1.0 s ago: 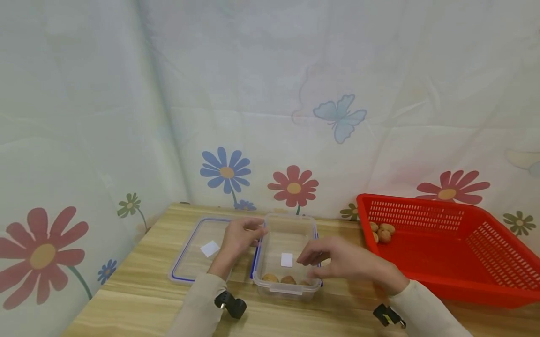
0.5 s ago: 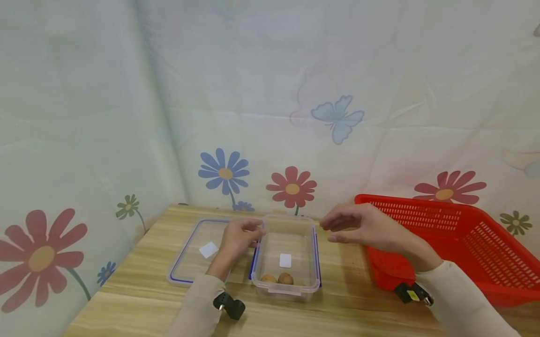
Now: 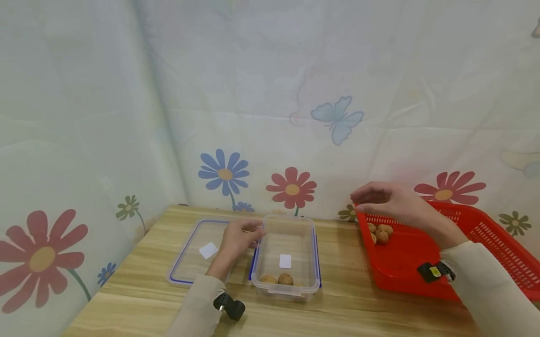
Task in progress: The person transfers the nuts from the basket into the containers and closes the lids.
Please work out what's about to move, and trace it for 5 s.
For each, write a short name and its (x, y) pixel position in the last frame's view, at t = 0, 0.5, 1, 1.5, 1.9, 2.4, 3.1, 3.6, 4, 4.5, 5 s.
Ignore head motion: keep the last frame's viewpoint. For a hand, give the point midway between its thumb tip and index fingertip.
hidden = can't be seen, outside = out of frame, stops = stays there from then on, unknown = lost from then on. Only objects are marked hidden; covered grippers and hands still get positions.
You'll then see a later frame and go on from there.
walnut: (382, 238) (382, 238) (382, 238) (382, 238) (382, 238) (384, 242) (383, 235) (381, 218) (372, 209) (357, 212) (342, 220)
right hand: (347, 204) (366, 198) (373, 211) (375, 226) (371, 232) (372, 236) (370, 232) (370, 215) (361, 208) (348, 208) (334, 218)

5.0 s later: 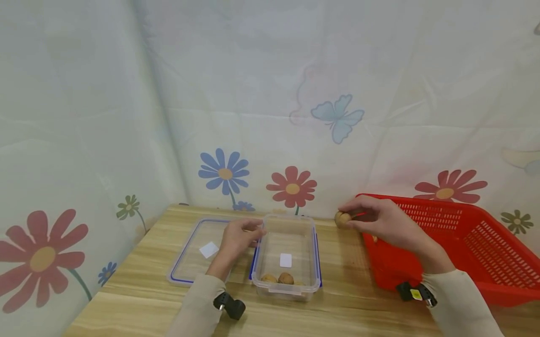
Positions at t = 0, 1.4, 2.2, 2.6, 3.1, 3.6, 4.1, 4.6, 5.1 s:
walnut: (343, 219) (305, 261) (302, 270) (303, 273) (302, 241) stops
right hand: (334, 217) (297, 257) (294, 267) (295, 268) (296, 265) (300, 252) (315, 237) (337, 214) (356, 202)

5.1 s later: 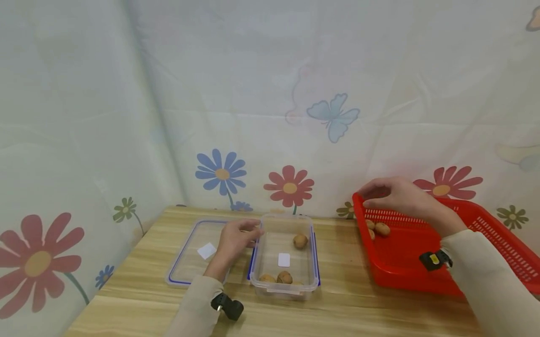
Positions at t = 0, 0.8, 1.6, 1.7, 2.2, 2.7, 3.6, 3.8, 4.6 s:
walnut: (382, 228) (382, 228) (382, 228) (382, 228) (383, 230) (386, 233) (381, 215) (379, 206) (350, 199)
right hand: (353, 200) (367, 206) (373, 218) (372, 219) (370, 227) (371, 228) (369, 211) (368, 203) (343, 198)

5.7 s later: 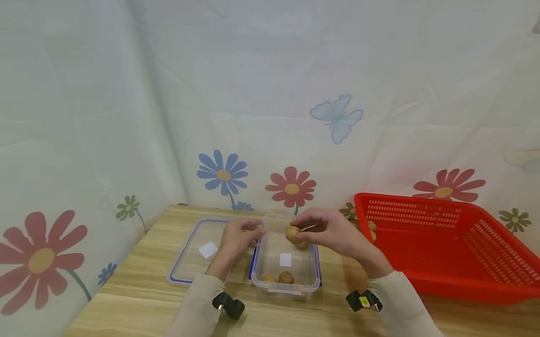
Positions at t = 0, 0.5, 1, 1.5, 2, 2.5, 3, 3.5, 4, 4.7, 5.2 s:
walnut: (294, 234) (281, 253) (274, 266) stops
right hand: (289, 229) (275, 248) (267, 260) (266, 262) (267, 262) (270, 256) (281, 240) (308, 215) (340, 195) (360, 194) (362, 203)

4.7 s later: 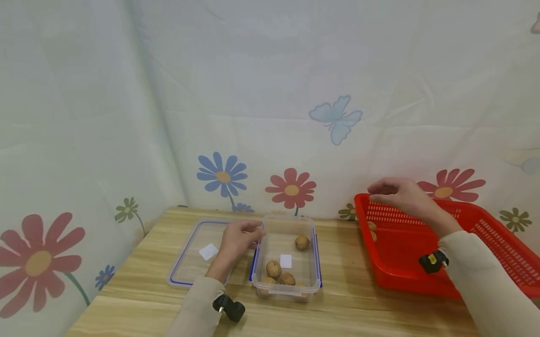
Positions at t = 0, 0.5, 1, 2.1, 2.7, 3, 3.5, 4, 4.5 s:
walnut: (372, 227) (372, 227) (372, 227) (376, 229) (377, 231) (378, 221) (375, 205) (359, 200) (337, 214)
right hand: (360, 195) (363, 203) (362, 215) (367, 228) (366, 230) (364, 220) (364, 204) (351, 199) (330, 211)

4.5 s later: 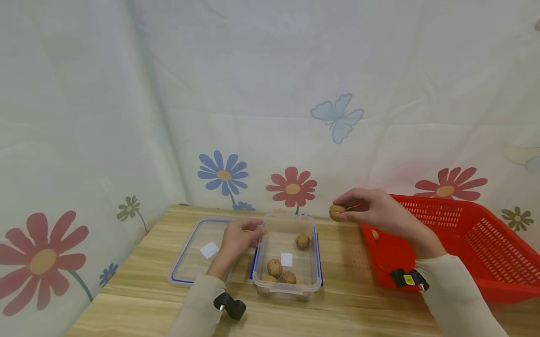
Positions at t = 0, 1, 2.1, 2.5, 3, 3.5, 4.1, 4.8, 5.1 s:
walnut: (337, 213) (305, 255) (306, 273) (303, 270) stops
right hand: (330, 210) (297, 251) (295, 267) (295, 265) (303, 243) (325, 213) (350, 197) (367, 201) (368, 210)

